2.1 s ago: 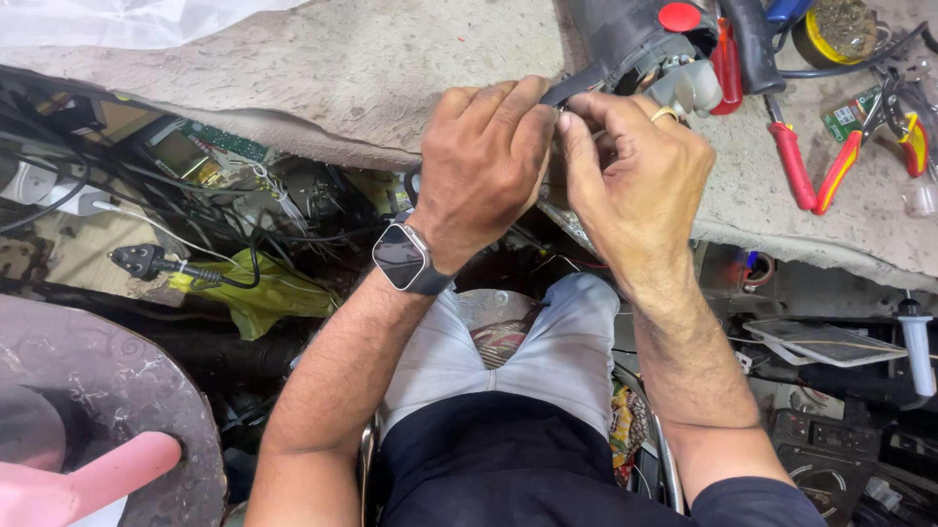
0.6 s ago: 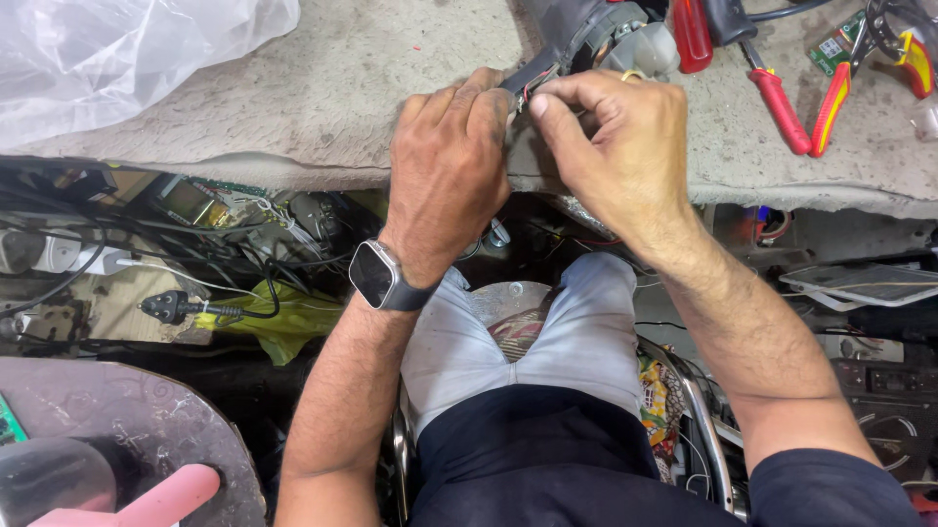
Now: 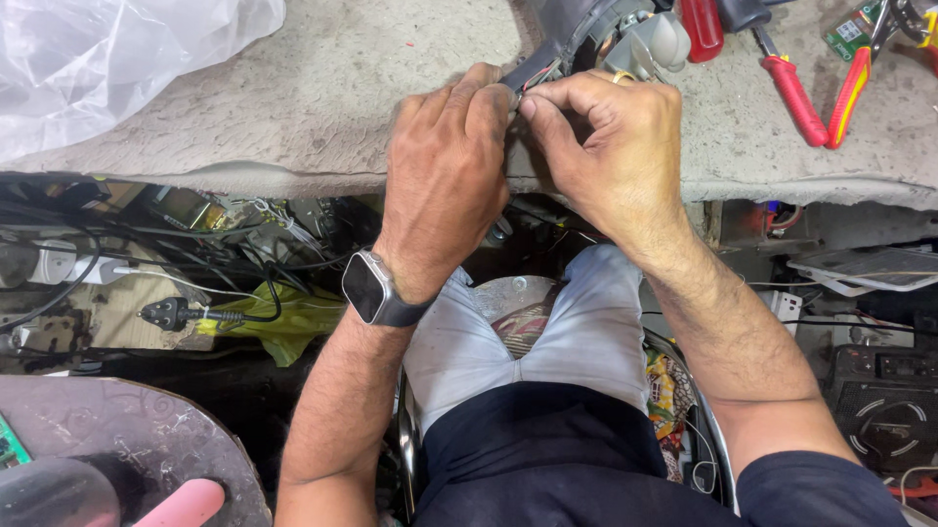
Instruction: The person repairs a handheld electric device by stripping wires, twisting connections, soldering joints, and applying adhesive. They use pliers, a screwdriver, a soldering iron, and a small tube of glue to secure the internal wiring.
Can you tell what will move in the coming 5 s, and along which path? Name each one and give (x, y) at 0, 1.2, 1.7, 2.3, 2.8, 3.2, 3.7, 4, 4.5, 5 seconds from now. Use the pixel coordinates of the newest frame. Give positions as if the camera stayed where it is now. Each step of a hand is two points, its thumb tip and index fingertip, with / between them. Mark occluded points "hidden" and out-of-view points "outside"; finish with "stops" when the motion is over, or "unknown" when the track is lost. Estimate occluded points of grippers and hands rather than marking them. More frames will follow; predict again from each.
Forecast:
dark grey hair dryer with open casing: (580, 21) (573, 24) (572, 19) (560, 13) (562, 17) (546, 13) (578, 10) stops
red and yellow wire cutters: (879, 41) (879, 41) (879, 41) (879, 41) (879, 41) (879, 41) (879, 41) (879, 41) outside (933, 45)
small green box of solder wire: (852, 31) (852, 31) (852, 31) (852, 31) (852, 31) (852, 31) (852, 31) (852, 31) (799, 79) (741, 132)
left hand: (490, 133)/(500, 95) (497, 105)/(494, 91) (504, 119)/(496, 82) (492, 109)/(484, 78) (502, 118)/(487, 90) (481, 136)/(465, 121) (704, 221)/(743, 196) (759, 85)/(782, 63) (835, 55)/outside (691, 170)/(748, 63)
right hand: (531, 99)/(533, 96) (519, 108)/(530, 95) (554, 138)/(562, 102) (540, 145)/(551, 117) (543, 158)/(552, 128) (566, 234)/(608, 176) outside/(870, 320) (913, 224)/(919, 218) outside (797, 119)/(831, 88)

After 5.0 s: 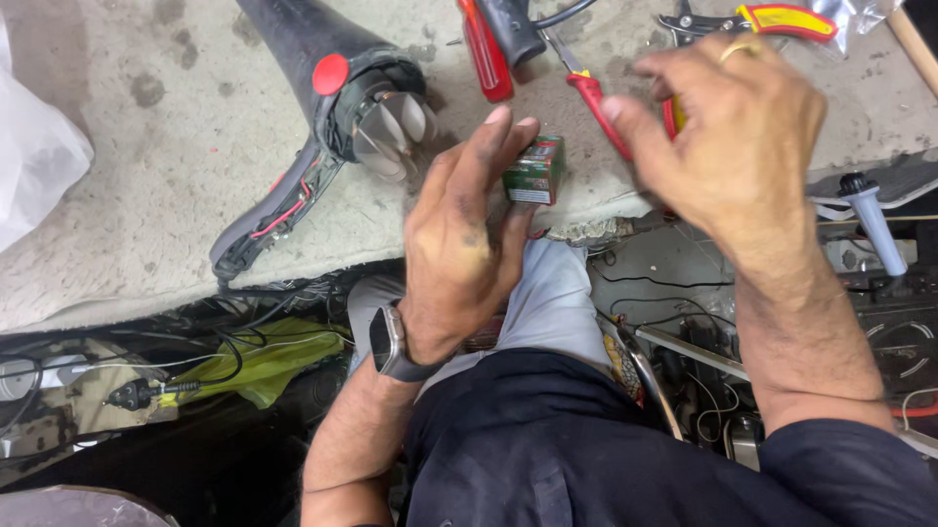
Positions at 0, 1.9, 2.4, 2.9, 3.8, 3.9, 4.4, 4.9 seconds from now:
dark grey hair dryer with open casing: (325, 97) (325, 97) (325, 97) (325, 97) (366, 79) stops
red-handled knife: (592, 97) hidden (390, 356) (441, 289) (496, 217) (494, 220) (505, 212) (541, 139)
red and yellow wire cutters: (718, 32) (685, 48) stops
small green box of solder wire: (533, 170) hidden (384, 425) (346, 351) (303, 269) stops
left hand: (514, 205)/(485, 124) (468, 441)/(472, 415) (490, 364)/(466, 376) (386, 448)/(358, 467) (329, 268)/(330, 273) (326, 266)/(328, 261) (334, 267)/(327, 266) (332, 265)/(332, 274)

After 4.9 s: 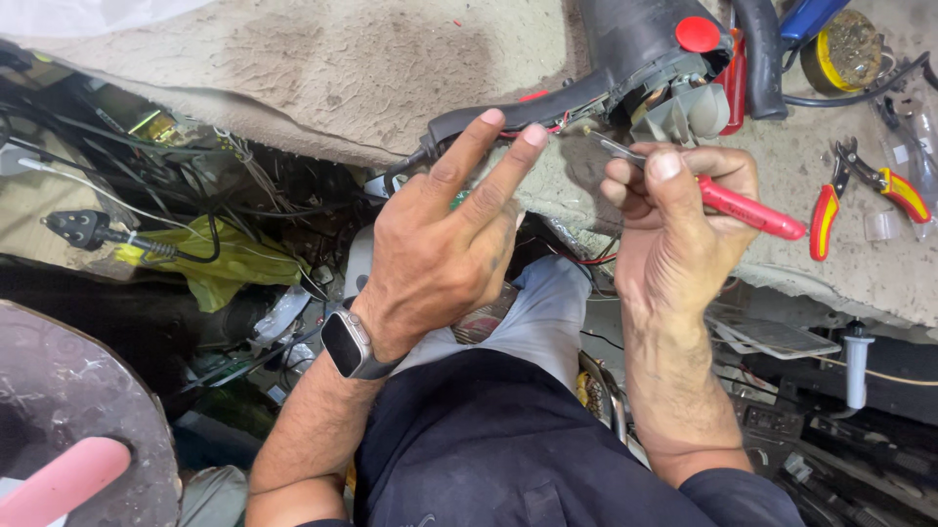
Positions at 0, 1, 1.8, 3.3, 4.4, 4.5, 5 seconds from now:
red-handled knife: (711, 192) (620, 238) (650, 224) (658, 198) (648, 229) (641, 232) (623, 232)
right hand: (666, 160)/(684, 160) (586, 214)/(601, 209) (609, 220)/(634, 200) (628, 203)/(640, 186) (589, 215)/(606, 205) (584, 220)/(602, 211) (574, 228)/(585, 222)

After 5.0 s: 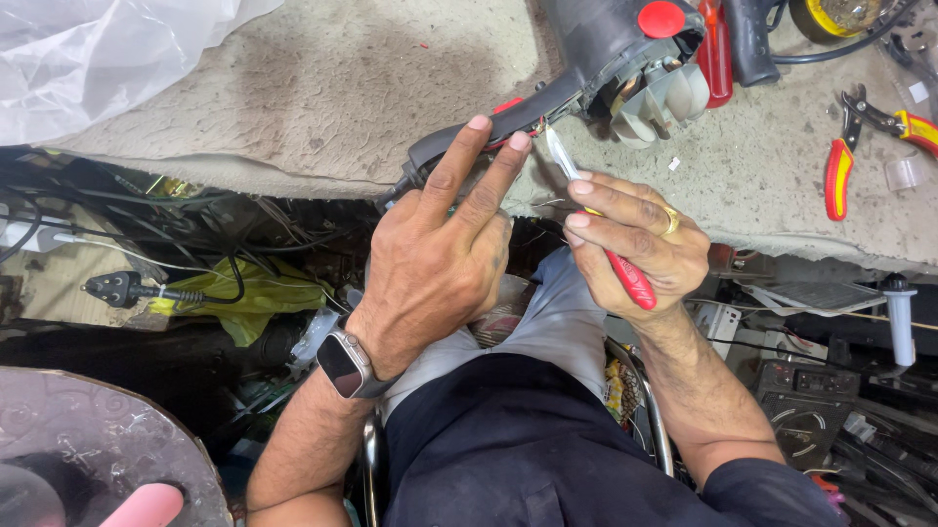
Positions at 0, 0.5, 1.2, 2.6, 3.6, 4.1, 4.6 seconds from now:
red-handled knife: (604, 231) (607, 237) (693, 170) (906, 198) (830, 116) stops
small green box of solder wire: hidden hidden hidden hidden (489, 251) (492, 235) (506, 228)
light blue soldering iron: (898, 303) (898, 303) (898, 303) (898, 303) (915, 339) (858, 245) (737, 192)
left hand: (494, 214)/(474, 236) (495, 214)/(479, 232) (497, 218)/(476, 238) (498, 243)/(491, 235) (527, 198)/(512, 210) (522, 190)/(509, 194) (527, 185)/(512, 184)
right hand: (569, 222)/(577, 217) (575, 225)/(583, 220) (739, 170)/(715, 165) (890, 216)/(923, 206) outside/(921, 347) (900, 281)/(900, 260) (783, 201)/(777, 185)

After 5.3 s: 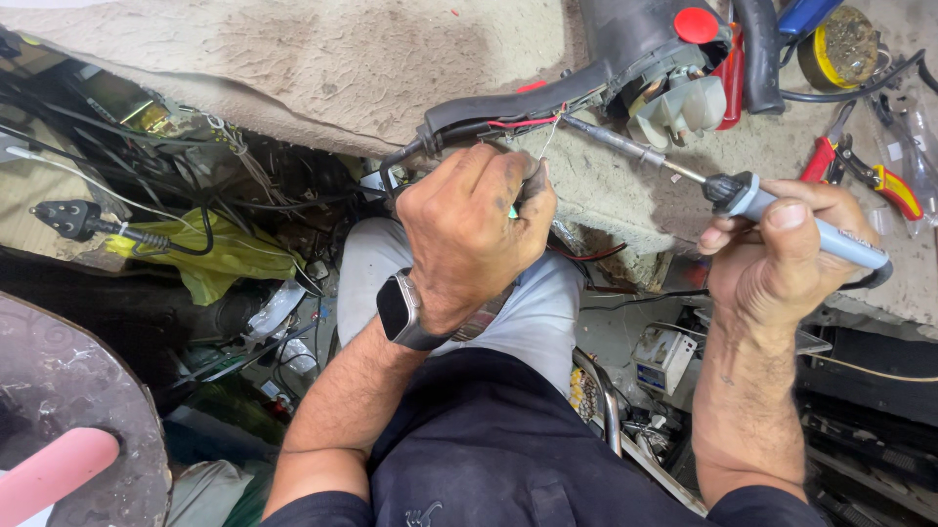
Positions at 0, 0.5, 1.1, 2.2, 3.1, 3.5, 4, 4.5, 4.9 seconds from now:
small green box of solder wire: (513, 211) (517, 207) hidden hidden (514, 206) (492, 177) (463, 140) hidden hidden
light blue soldering iron: (737, 196) (739, 188) (746, 186) (750, 176) (724, 215) (710, 225) (738, 219) (718, 219) (717, 222)
left hand: (540, 174)/(526, 168) (542, 171)/(530, 163) (549, 172)/(535, 163) (552, 172)/(537, 156) (549, 156)/(531, 151) (525, 146)/(529, 121) (525, 153)/(538, 113) stops
right hand: (793, 207)/(766, 208) (801, 203)/(771, 202) (807, 198)/(777, 197) (814, 191)/(781, 187) (749, 230)/(767, 210) (722, 240)/(754, 225) (774, 241)/(783, 212) (745, 236)/(760, 215) (747, 240)/(764, 219)

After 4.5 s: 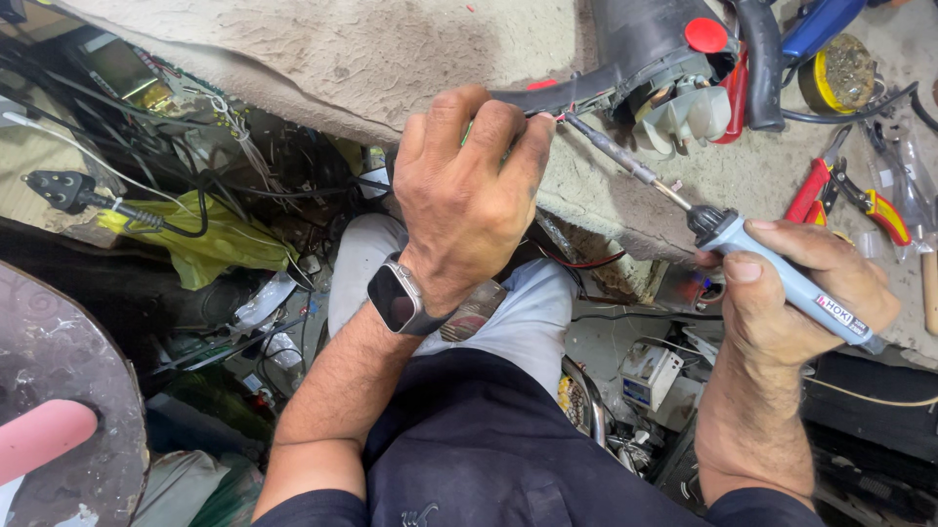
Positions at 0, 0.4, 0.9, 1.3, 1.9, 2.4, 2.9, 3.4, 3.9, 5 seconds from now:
light blue soldering iron: (717, 228) (717, 231) (716, 228) (718, 227) (725, 224) (739, 209) (768, 158) (773, 144) (796, 160) (762, 162)
right hand: (742, 247)/(757, 229) (744, 251)/(760, 233) (749, 249)/(760, 227) (753, 248)/(765, 227) (764, 250)/(770, 230) (776, 226)/(792, 220) (828, 173)/(833, 166) (833, 157)/(837, 148) (867, 175)/(851, 168) (832, 202)/(841, 191)

